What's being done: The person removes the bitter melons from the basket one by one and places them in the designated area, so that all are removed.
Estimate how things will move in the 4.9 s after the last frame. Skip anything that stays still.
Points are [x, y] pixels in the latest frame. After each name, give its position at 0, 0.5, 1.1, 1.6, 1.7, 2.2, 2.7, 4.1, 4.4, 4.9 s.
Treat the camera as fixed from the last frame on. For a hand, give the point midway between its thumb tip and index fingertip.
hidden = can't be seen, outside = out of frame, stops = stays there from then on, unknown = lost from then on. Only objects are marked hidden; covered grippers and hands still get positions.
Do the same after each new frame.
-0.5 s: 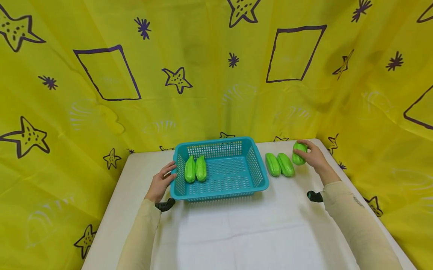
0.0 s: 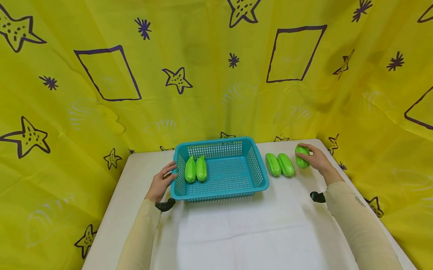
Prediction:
green bitter melon: [302, 157] [301, 158] [301, 161] [300, 162] [300, 162] [300, 161] [299, 163] stops
right hand: [301, 149] [300, 149] [300, 153] [300, 154] [301, 154] [300, 153] [299, 154] [297, 159] stops

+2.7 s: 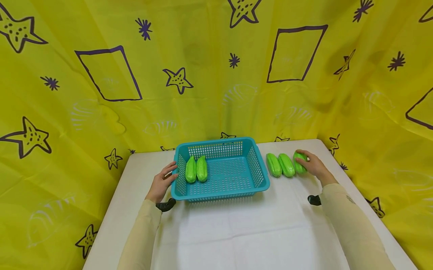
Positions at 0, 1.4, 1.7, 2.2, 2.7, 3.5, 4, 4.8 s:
right hand: [300, 155] [297, 159] [297, 159] [297, 158] [297, 158] [297, 157] [300, 141] [275, 123]

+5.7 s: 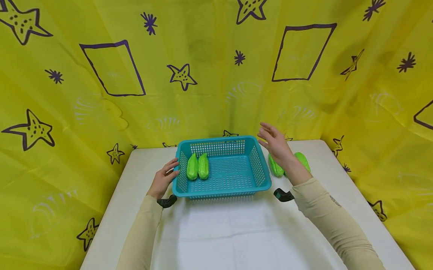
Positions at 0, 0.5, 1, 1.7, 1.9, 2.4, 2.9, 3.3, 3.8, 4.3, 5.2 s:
right hand: [264, 127] [249, 134] [234, 138] [228, 142] [225, 143] [215, 148] [209, 154] [206, 160] [204, 162] [204, 159] [200, 162]

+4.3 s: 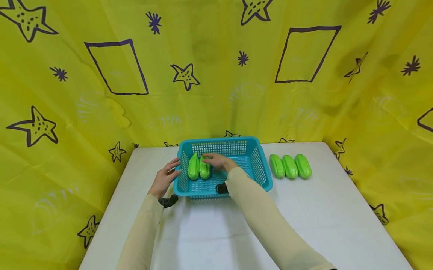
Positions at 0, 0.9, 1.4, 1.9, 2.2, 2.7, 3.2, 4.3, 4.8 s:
green bitter melon: [204, 167] [205, 168] [207, 169] [209, 169] [212, 169] [215, 169] [216, 163] [241, 161] [256, 168]
right hand: [205, 159] [201, 162] [203, 165] [206, 164] [208, 164] [211, 164] [212, 158] [238, 154] [254, 161]

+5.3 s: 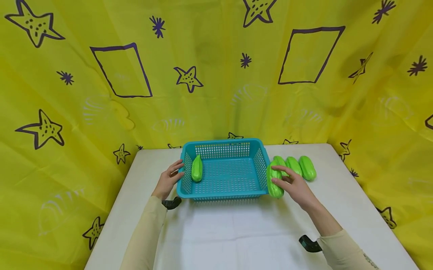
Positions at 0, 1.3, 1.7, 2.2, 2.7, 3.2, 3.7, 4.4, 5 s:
green bitter melon: [275, 181] [293, 198] stops
right hand: [276, 174] [290, 191] [290, 189] [291, 189] [292, 188] [296, 185] [300, 173] [294, 154] [277, 148]

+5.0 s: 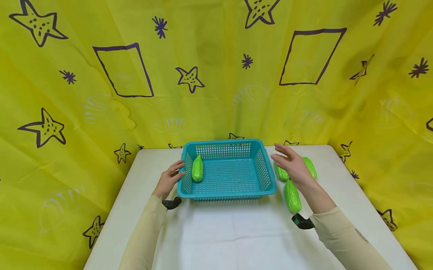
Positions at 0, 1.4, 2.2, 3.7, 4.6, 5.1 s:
right hand: [278, 149] [226, 139] [211, 148] [199, 159] [197, 166] unknown

